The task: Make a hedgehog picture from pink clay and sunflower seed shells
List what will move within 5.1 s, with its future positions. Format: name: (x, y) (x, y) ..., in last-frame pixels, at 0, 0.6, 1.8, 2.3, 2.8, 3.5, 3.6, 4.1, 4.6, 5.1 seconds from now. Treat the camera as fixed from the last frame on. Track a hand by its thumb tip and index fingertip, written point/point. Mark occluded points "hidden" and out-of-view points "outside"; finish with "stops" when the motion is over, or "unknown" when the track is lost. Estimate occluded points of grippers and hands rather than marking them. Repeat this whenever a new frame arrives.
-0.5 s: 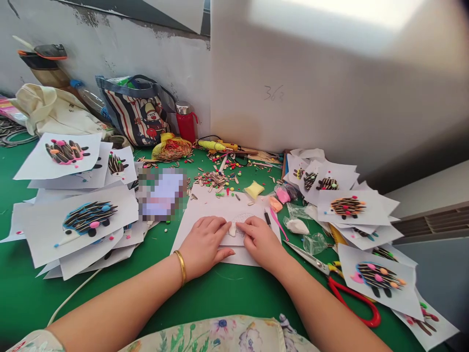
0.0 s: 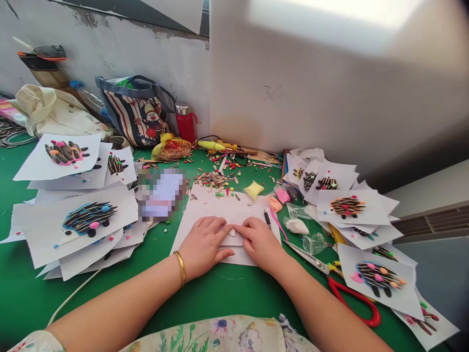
left hand: (231, 252)/(233, 228) (229, 250)/(233, 232) (230, 252)/(235, 229) (229, 248)/(231, 230) (226, 248)/(230, 230) (226, 248)/(230, 230) (227, 248)/(230, 230) (228, 246)/(231, 230) (226, 240)/(227, 234) (225, 241)/(227, 233)
right hand: (246, 237)/(232, 228) (246, 238)/(232, 231) (248, 238)/(233, 229) (248, 239)/(232, 232) (246, 241)/(230, 232) (242, 242)/(227, 231) (243, 241)/(227, 230) (249, 239)/(233, 233) (234, 237)/(237, 234) (234, 232)/(238, 232)

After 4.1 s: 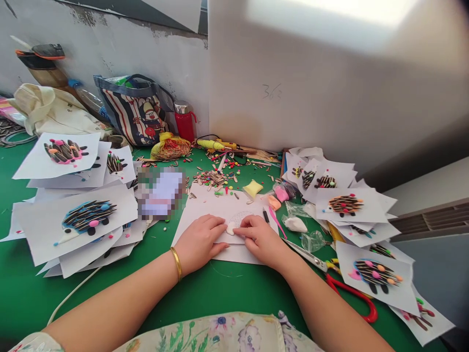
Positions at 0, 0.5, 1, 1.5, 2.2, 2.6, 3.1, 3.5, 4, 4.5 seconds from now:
right hand: (247, 237)/(231, 231) (233, 235)/(236, 232) (233, 231)/(237, 230) (228, 233)/(236, 230) (235, 230)/(236, 227) (236, 236)/(229, 233) (235, 241)/(226, 231) (237, 241)/(226, 230) (238, 238)/(228, 228) (241, 235)/(231, 226)

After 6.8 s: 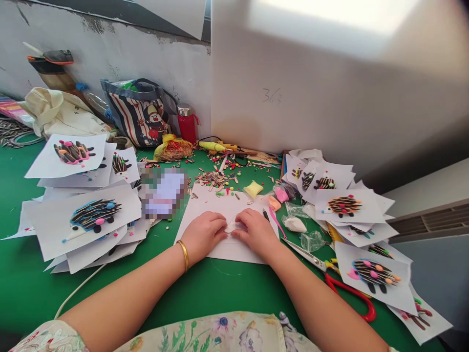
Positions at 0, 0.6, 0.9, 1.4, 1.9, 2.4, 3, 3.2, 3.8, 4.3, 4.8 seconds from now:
small paper with hedgehog sketch: (231, 233) (231, 233) (231, 233) (231, 233) (231, 233) (231, 233) (231, 233) (231, 233) (231, 233) (241, 228) (238, 231)
small white clay piece: (229, 228) (221, 229) (221, 229) (224, 229) (228, 228) (227, 227) (225, 227) (225, 227) (229, 227) (229, 227) (229, 238)
pink plastic sculpting tool: (278, 222) (278, 222) (278, 222) (278, 222) (278, 222) (278, 222) (278, 222) (278, 222) (274, 215) (271, 210) (265, 213)
left hand: (225, 233)/(226, 229) (220, 236)/(221, 227) (221, 237)/(221, 229) (220, 235)/(221, 229) (224, 231)/(224, 232) (223, 229)/(224, 231) (219, 232)/(222, 231) (220, 232)/(222, 231) (225, 230)/(224, 231) (224, 235)/(230, 216) (223, 238)/(226, 223)
right hand: (232, 233)/(236, 223) (228, 232)/(225, 229) (227, 231)/(225, 231) (225, 230)/(223, 231) (235, 230)/(227, 227) (235, 232)/(225, 227) (233, 235)/(223, 231) (231, 235)/(222, 231) (256, 214)/(247, 209) (278, 217)/(275, 209) (271, 213)/(269, 214)

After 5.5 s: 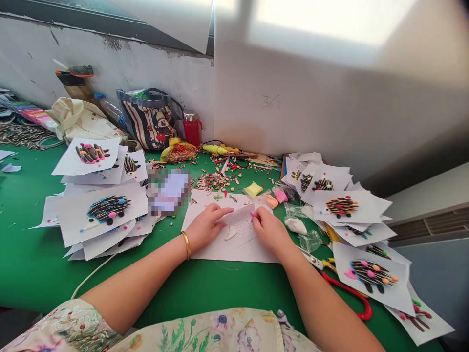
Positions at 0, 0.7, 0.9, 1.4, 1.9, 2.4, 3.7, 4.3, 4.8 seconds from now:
small white clay piece: (231, 233) (232, 239) (241, 239) (239, 235) (239, 235) (239, 235) (239, 235) (233, 228) (233, 228)
pink plastic sculpting tool: (253, 216) (254, 213) (249, 218) (249, 218) (249, 216) (249, 216) (248, 217) (244, 234) (242, 236)
left hand: (223, 223)/(233, 210) (215, 239)/(220, 230) (222, 248)/(226, 237) (223, 249)/(233, 231) (225, 246)/(229, 232) (187, 195)/(180, 172) (194, 194)/(188, 175) (230, 239)/(234, 219) (231, 239)/(234, 219)
right hand: (256, 218)/(256, 222) (255, 217)/(252, 214) (253, 222)/(246, 215) (252, 222)/(245, 214) (253, 221)/(247, 215) (253, 221)/(247, 216) (253, 222)/(246, 218) (250, 233)/(244, 234) (247, 235)/(244, 238)

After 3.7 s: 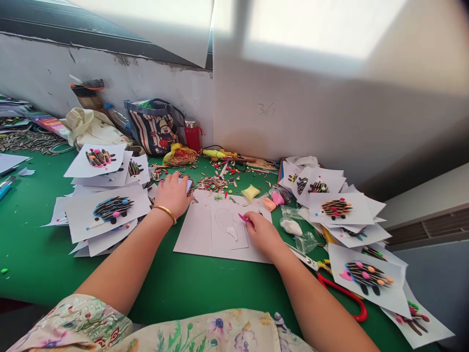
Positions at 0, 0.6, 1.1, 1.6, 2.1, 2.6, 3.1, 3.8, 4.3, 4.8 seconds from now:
pink plastic sculpting tool: (244, 218) (240, 234) (238, 237) (237, 236) (237, 237) (241, 230) (243, 227) (235, 233) (243, 226) (240, 226)
left hand: (192, 196)/(188, 178) (226, 239)/(231, 220) (227, 239)/(231, 220) (227, 240)/(232, 221) (227, 239)/(231, 220) (227, 239)/(232, 220) (225, 234)/(230, 225) (231, 229)/(228, 228) (226, 221)/(223, 222) (225, 228)/(234, 224)
right hand: (249, 223)/(243, 219) (246, 234)/(240, 234) (243, 236)/(240, 239) (240, 237)/(239, 239) (241, 239)/(239, 241) (248, 232)/(243, 233) (249, 229)/(242, 228) (240, 234)/(233, 232) (250, 228)/(240, 221) (245, 229)/(239, 227)

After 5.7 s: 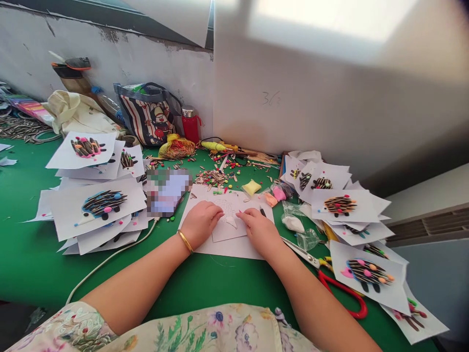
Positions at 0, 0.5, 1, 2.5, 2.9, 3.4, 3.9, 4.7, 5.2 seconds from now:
small white clay piece: (231, 220) (231, 227) (233, 228) (232, 228) (232, 230) (232, 230) (230, 227) stops
pink plastic sculpting tool: (245, 224) (253, 226) (261, 227) (261, 227) (261, 227) (261, 227) (261, 227) (261, 227) (261, 213)
left hand: (222, 213)/(222, 215) (214, 208)/(218, 207) (219, 211)/(220, 211) (228, 242)/(229, 213) (225, 241)/(235, 216) (224, 242)/(234, 218) (219, 227)/(228, 222) (224, 243)/(231, 222) (224, 241)/(230, 227)
right hand: (249, 224)/(237, 214) (253, 227)/(242, 218) (283, 222)/(281, 210) (279, 214)/(270, 202) (245, 231)/(235, 228) (244, 232)/(234, 228) (254, 224)/(252, 224) (273, 220)/(269, 213) (268, 219)/(269, 219)

